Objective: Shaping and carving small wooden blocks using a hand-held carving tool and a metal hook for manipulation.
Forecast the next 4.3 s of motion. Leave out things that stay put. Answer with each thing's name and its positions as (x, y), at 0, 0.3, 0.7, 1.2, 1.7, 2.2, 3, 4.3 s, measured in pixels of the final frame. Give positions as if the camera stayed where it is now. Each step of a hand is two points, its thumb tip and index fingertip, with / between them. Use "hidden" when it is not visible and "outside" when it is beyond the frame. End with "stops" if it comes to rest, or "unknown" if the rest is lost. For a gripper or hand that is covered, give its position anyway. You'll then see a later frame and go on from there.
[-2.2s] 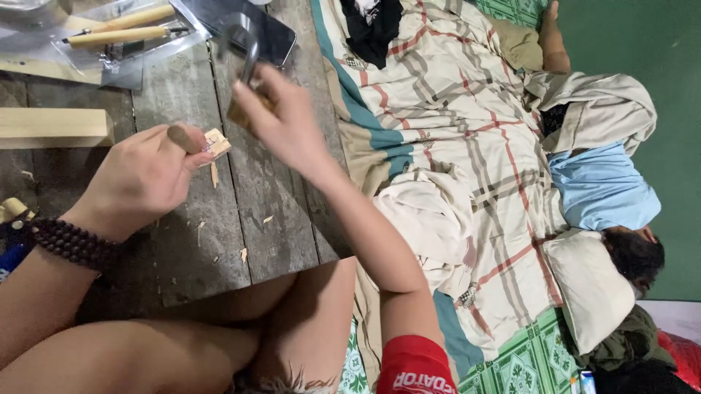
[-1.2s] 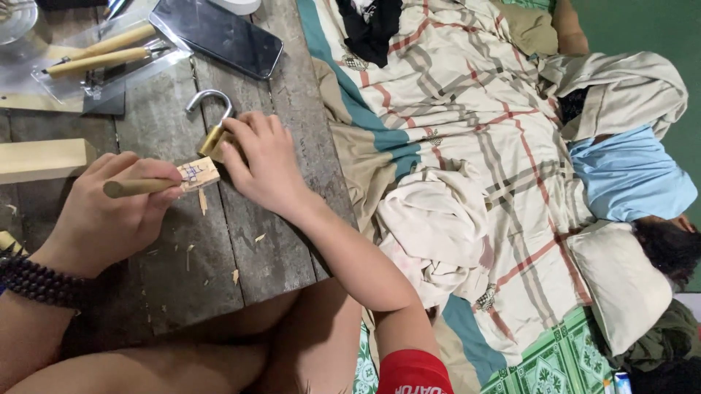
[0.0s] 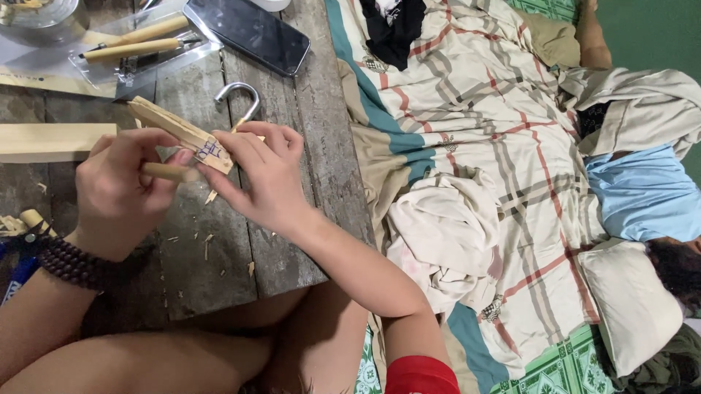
small carved wooden block with ink mark: (182, 134) (178, 129) (203, 104) (204, 106) (190, 157) (229, 188) (229, 191) (242, 182)
wooden-handled carving chisel: (164, 171) (174, 170) (157, 157) (114, 169) (82, 187) (141, 174) (179, 183) (206, 207)
left hand: (188, 154)/(168, 138) (172, 162)/(167, 141) (175, 154)/(160, 143) (158, 145)/(163, 134) (151, 150)/(119, 138) (201, 184)/(192, 176) (219, 206)/(202, 187) (237, 202)/(217, 194)
right hand: (207, 168)/(214, 132) (208, 167)/(215, 127) (240, 142)/(245, 111) (243, 143)/(243, 113) (225, 158)/(217, 131) (215, 159)/(216, 154) (214, 161)/(220, 164) (220, 156)/(228, 162)

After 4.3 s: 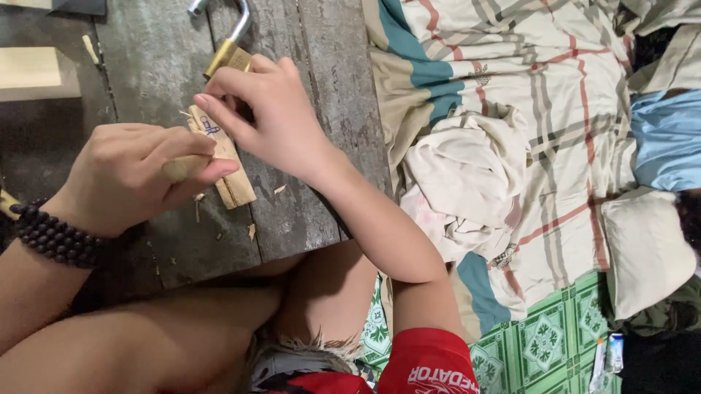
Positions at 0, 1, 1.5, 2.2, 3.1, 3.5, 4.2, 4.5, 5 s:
brass padlock with open steel shackle: (227, 53) (227, 53) (232, 64) (231, 88) (250, 56) (327, 83) (279, 128) (261, 145) (288, 162)
small carved wooden block with ink mark: (225, 156) (237, 160) (231, 201) stops
wooden-handled carving chisel: (186, 166) (204, 168) (195, 164) (235, 172) (244, 173) (256, 177) (232, 155) (218, 155) (191, 156)
left hand: (226, 161)/(200, 150) (232, 159)/(211, 155) (227, 173)/(208, 146) (230, 180)/(226, 171) (245, 176)/(215, 168) (246, 181)/(228, 167) (236, 173)/(236, 161) (213, 171)/(213, 164) (220, 178)/(218, 162)
right hand: (199, 102)/(211, 109) (202, 104)/(213, 105) (232, 91)/(261, 57) (268, 78)/(254, 72) (252, 83)/(256, 50) (319, 107)/(341, 66) (257, 172)/(258, 158) (224, 185)/(229, 175) (301, 168)/(294, 139)

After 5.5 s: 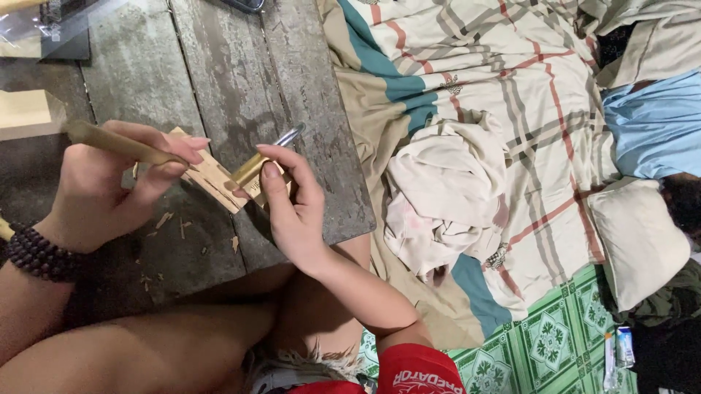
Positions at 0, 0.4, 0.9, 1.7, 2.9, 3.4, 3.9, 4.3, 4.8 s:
brass padlock with open steel shackle: (257, 166) (254, 166) (250, 166) (212, 150) (190, 99) (203, 111) (221, 104) (217, 138) (217, 138)
small carved wooden block with ink mark: (211, 175) (211, 175) (211, 175) (211, 175) (211, 175) (211, 175) (211, 175) (177, 191) (169, 154)
wooden-handled carving chisel: (129, 147) (159, 167) (161, 166) hidden (186, 154) (104, 155) (133, 152) (132, 183) (110, 230)
left hand: (182, 171)/(171, 153) (191, 185)/(188, 173) (191, 179)/(193, 166) (183, 182)/(171, 189) (197, 169)/(185, 180) (160, 175)/(86, 133) (161, 168)/(160, 173) (168, 185)/(182, 171) (157, 197)/(153, 193)
right hand: (268, 171)/(259, 149) (263, 172)/(259, 149) (259, 172)/(255, 149) (212, 180)/(201, 144) (207, 122)/(166, 90) (214, 116)/(199, 74) (228, 116)/(229, 89) (174, 114)/(160, 95) (180, 114)/(174, 121)

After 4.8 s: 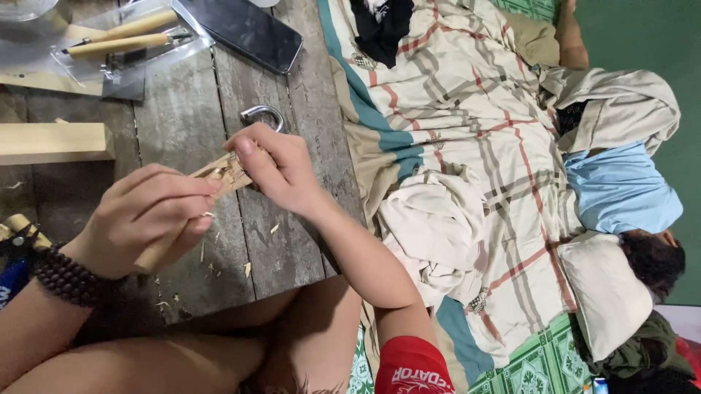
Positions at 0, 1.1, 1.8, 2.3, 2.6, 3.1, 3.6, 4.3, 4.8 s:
small carved wooden block with ink mark: (222, 175) (256, 147) (232, 147) (237, 134) (230, 137) (234, 137) (228, 142) (220, 156) (224, 155)
wooden-handled carving chisel: (170, 235) (176, 178) (190, 203) (157, 193) (166, 196) (149, 191) (155, 186) (161, 198) (152, 194)
left hand: (210, 210)/(207, 206) (181, 205)/(178, 185) (211, 196)/(207, 180) (187, 176)/(170, 168) (190, 176)/(183, 170) (182, 167)/(170, 167) (188, 168)/(179, 168) (190, 178)/(190, 179) (181, 171)/(181, 176)
right hand: (240, 144)/(228, 150) (304, 122)/(282, 113) (287, 132)/(271, 122) (300, 120)/(282, 111) (290, 121)/(274, 113) (290, 120)/(275, 115) (266, 127)/(256, 126) (262, 130)/(250, 144) (264, 131)/(252, 141)

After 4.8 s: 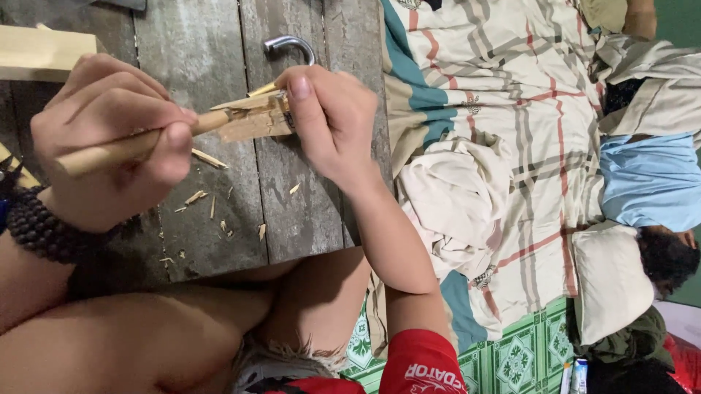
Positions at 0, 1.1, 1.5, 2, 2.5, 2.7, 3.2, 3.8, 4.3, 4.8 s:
small carved wooden block with ink mark: (256, 118) (258, 129) (349, 83) (257, 132) (293, 107) (302, 107) (268, 128) (266, 70) (215, 75) (211, 84)
wooden-handled carving chisel: (148, 141) (147, 153) (120, 150) (135, 166) (127, 162) (131, 168) (170, 187) (111, 75) (92, 59) (78, 80)
left hand: (184, 116)/(184, 122) (193, 139)/(180, 127) (158, 125)/(151, 149) (181, 146)/(174, 137) (178, 142)/(153, 144) (166, 132)/(159, 137) (216, 173)/(196, 158) (134, 114)/(155, 101) (178, 90)/(125, 52) (174, 99)/(134, 93)
right hand: (295, 80)/(275, 90) (293, 78)/(275, 101) (412, 55)/(368, 57) (291, 89)/(269, 104) (344, 78)/(307, 77) (371, 71)/(334, 74) (327, 95)/(295, 92) (332, 81)/(313, 43) (250, 116)/(248, 76) (255, 112)/(258, 64)

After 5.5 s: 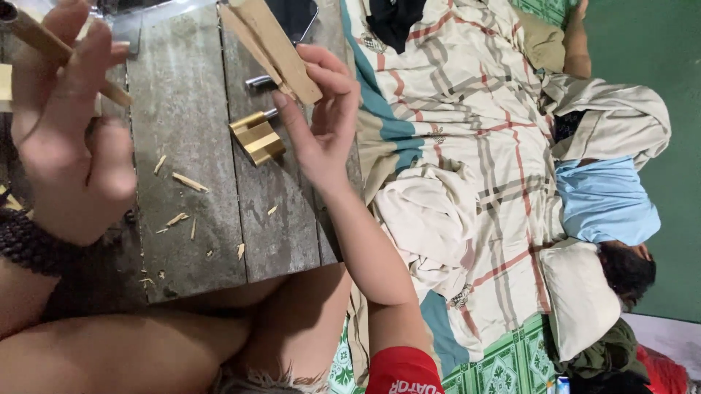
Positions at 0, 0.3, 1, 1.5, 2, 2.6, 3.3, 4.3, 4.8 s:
small carved wooden block with ink mark: (272, 46) (287, 50) (277, 48) (277, 54) (260, 80) (322, 91) (272, 97) (223, 143) (293, 145)
wooden-handled carving chisel: (60, 53) (69, 66) (77, 72) (80, 71) (90, 55) (101, 52) (104, 61) (103, 43) (113, 57)
left hand: (106, 111)/(111, 33) (114, 97)/(94, 33) (119, 107)/(102, 54) (125, 112)/(102, 56) (138, 115)/(6, 16) (143, 111)/(21, 12) (144, 114)/(59, 29) (155, 114)/(151, 60) (156, 116)/(148, 60)
right hand: (276, 100)/(307, 72) (276, 102)/(314, 79) (301, 98)/(291, 60) (293, 102)/(285, 63) (297, 98)/(265, 62) (304, 119)/(342, 94) (274, 139)/(321, 78) (246, 168)/(278, 132) (307, 165)/(291, 129)

